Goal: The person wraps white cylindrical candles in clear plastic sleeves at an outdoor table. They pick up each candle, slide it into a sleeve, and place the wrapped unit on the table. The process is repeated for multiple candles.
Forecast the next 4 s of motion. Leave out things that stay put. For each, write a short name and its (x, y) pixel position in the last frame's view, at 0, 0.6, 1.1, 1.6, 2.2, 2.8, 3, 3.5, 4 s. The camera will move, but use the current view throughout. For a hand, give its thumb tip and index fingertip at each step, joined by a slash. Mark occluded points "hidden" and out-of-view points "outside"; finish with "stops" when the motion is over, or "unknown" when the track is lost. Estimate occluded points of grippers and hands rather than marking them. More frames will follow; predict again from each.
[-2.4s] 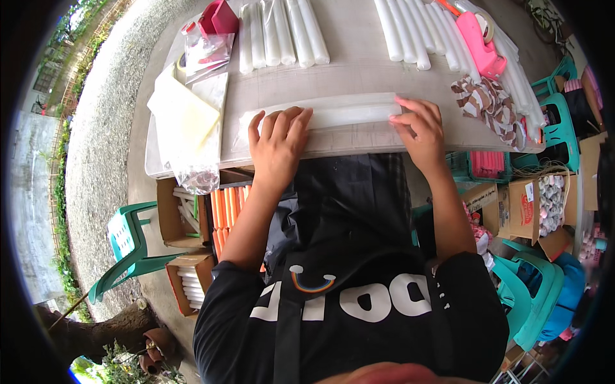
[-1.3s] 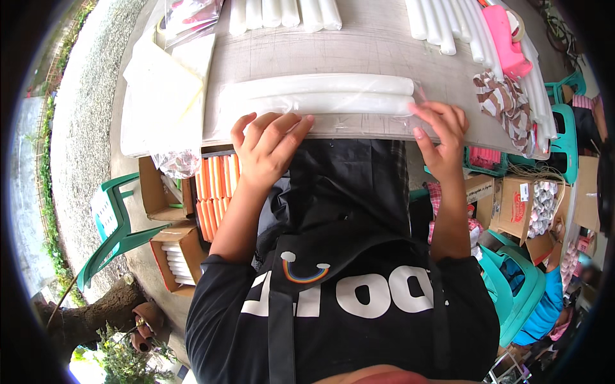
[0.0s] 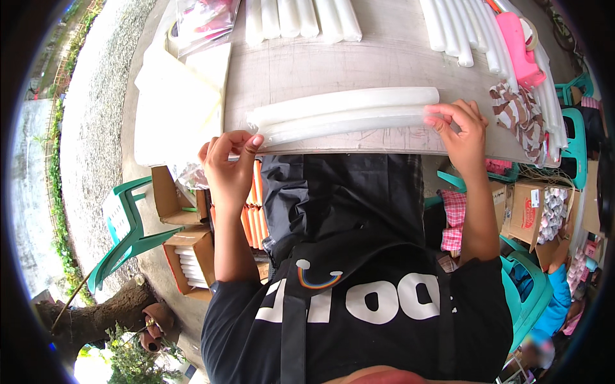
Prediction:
pair of white candles in clear sleeve: (341, 111) (354, 106) (366, 110) (353, 108) (365, 100) (362, 98) (366, 97) (361, 99) (358, 98)
left hand: (262, 140)/(249, 145) (335, 119)/(322, 102) (349, 111)/(335, 114) (346, 111)/(333, 115) (359, 102)/(346, 104) (365, 99)/(353, 101) stops
right hand: (424, 122)/(429, 112) (416, 108)/(419, 106) (536, 63)/(542, 62) (532, 59)/(538, 58) (534, 62)/(533, 59) (530, 76)/(530, 77) (535, 73)/(537, 77) (405, 92)/(417, 101) (418, 91)/(431, 86)

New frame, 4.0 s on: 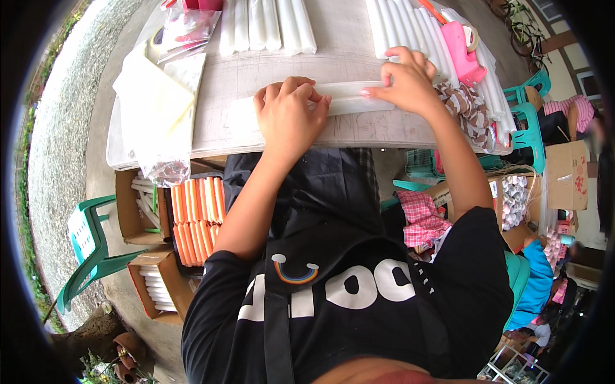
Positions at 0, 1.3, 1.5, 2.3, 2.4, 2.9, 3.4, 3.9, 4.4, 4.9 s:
pair of white candles in clear sleeve: (315, 102) (286, 109) (285, 108) (289, 109) (288, 108) (310, 102) (317, 100) (323, 105) stops
left hand: (324, 100)/(313, 104) (248, 133)/(239, 129) (245, 121)/(236, 122) (248, 116)/(250, 113) (248, 119)/(255, 113) (273, 119)/(268, 103) (342, 105)/(330, 98) (336, 105)/(323, 105) (336, 108)/(340, 102) (338, 116)/(338, 107)
right hand: (368, 94)/(380, 90) (309, 110)/(304, 62) (294, 111)/(285, 63) (268, 107)/(261, 81) (285, 100)/(276, 76) (388, 111)/(390, 90) (372, 104)/(379, 100) (417, 78)/(422, 70) (482, 63)/(481, 66) (475, 54)/(470, 56)

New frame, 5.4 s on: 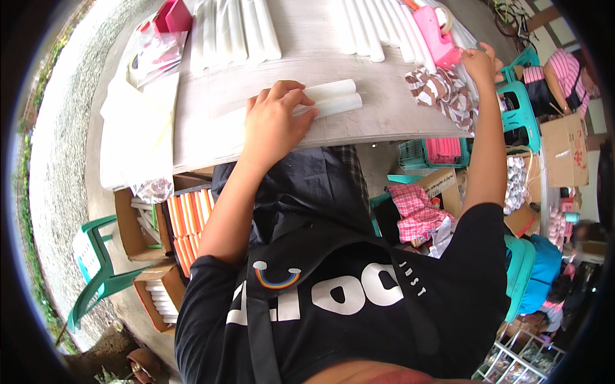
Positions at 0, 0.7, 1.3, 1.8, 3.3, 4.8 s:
pair of white candles in clear sleeve: (284, 108) (281, 113) (280, 115) (275, 199) (237, 209) (220, 190)
left hand: (310, 112)/(305, 104) (312, 110)/(301, 105) (307, 125)/(316, 102) (270, 231)/(253, 200) (230, 215)/(225, 211) (211, 190)/(192, 188)
right hand: (456, 49)/(459, 49) (319, 98)/(330, 99) (382, 80)/(394, 74) (300, 225)/(282, 185) (246, 201)/(234, 177) (453, 38)/(456, 36)

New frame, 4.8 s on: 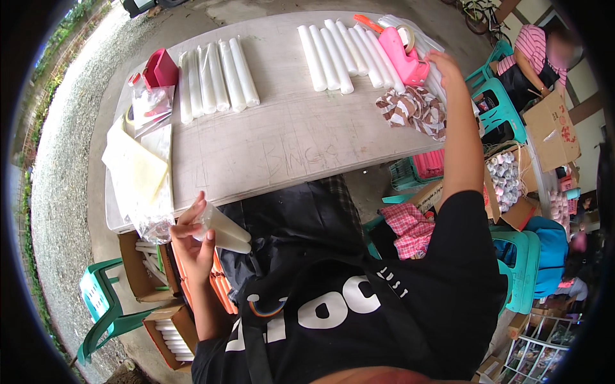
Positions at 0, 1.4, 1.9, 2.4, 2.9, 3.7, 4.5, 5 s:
pair of white candles in clear sleeve: (219, 228) (240, 226) (210, 220) (214, 219) (248, 216) (304, 63) (260, 67) (260, 67)
clear plastic sleeve: (153, 105) (153, 105) (153, 105) (153, 105) (153, 105) (153, 105) (153, 105) (137, 174)
left hand: (211, 229)/(194, 228) (268, 227)/(246, 222) (225, 219)/(206, 220) (233, 222)/(213, 223) (264, 234)/(243, 206) (237, 235)/(219, 224) (167, 203)/(172, 178) (142, 175)/(137, 163)
right hand: (423, 54)/(426, 51) (247, 214)/(251, 189) (249, 201)/(251, 209) (229, 217)/(233, 226) (255, 221)/(237, 194) (372, 63)/(367, 66) (292, 108)/(283, 87) (357, 137)/(352, 126)

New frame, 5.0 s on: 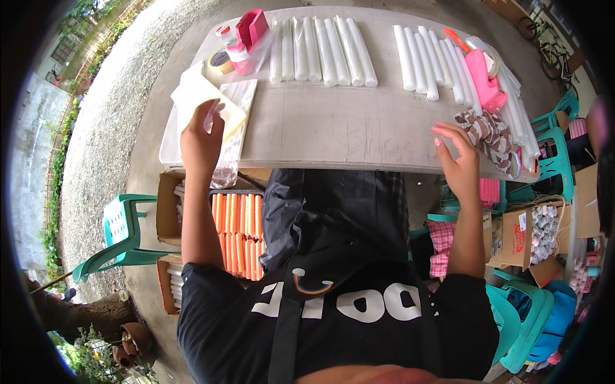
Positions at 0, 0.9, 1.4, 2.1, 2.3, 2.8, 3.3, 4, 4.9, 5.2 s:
clear plastic sleeve: (211, 115) (351, 171) (432, 137) (358, 199) (335, 208) (318, 198) (310, 202) (290, 175) (320, 225) (301, 212)
left hand: (217, 117)/(215, 105) (296, 158)/(303, 149) (166, 114)/(161, 102) (332, 221)/(340, 202) (291, 201)/(287, 194) (291, 194)/(287, 187) (313, 194)/(303, 179) (209, 180)/(200, 175) (299, 226)/(289, 212) (276, 213)/(262, 220)
right hand: (435, 142)/(433, 130) (365, 153)/(362, 145) (447, 161)/(446, 149) (374, 232)/(362, 210) (372, 212)/(371, 186) (353, 187)/(353, 182) (317, 202)/(320, 188) (360, 177)/(355, 158) (313, 227)/(305, 179) (389, 82)/(391, 77)

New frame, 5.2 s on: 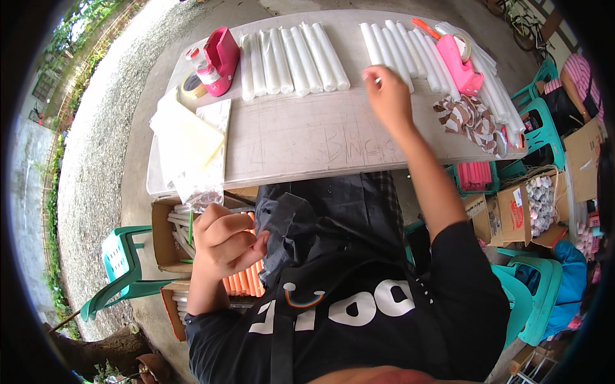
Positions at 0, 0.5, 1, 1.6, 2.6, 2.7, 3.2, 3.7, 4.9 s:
clear plastic sleeve: (286, 228) (285, 224) (274, 233) (284, 205) (291, 229) (289, 230) (297, 226) (281, 208) (301, 202)
white candle: (372, 50) (373, 57) (401, 66) (388, 113) (334, 167) (329, 162) (313, 214) (294, 204) (300, 199)
white candle: (383, 48) (383, 48) (383, 48) (383, 48) (383, 48) (383, 48) (383, 48) (383, 48) (392, 91)
left hand: (264, 232)/(251, 241) (265, 258)/(245, 258) (263, 249)/(251, 245) (281, 233)/(286, 222) (298, 230)/(300, 220) (299, 227)/(300, 216) (296, 212)/(298, 205) (273, 207)/(273, 198) (292, 222)/(289, 209)
right hand: (359, 82)/(361, 77) (405, 68)/(405, 61) (448, 73)/(442, 75) (495, 84)/(476, 87) (333, 93)/(364, 115) (331, 82)/(351, 107) (297, 177)/(311, 160) (310, 204)/(303, 185) (495, 69)/(477, 50)

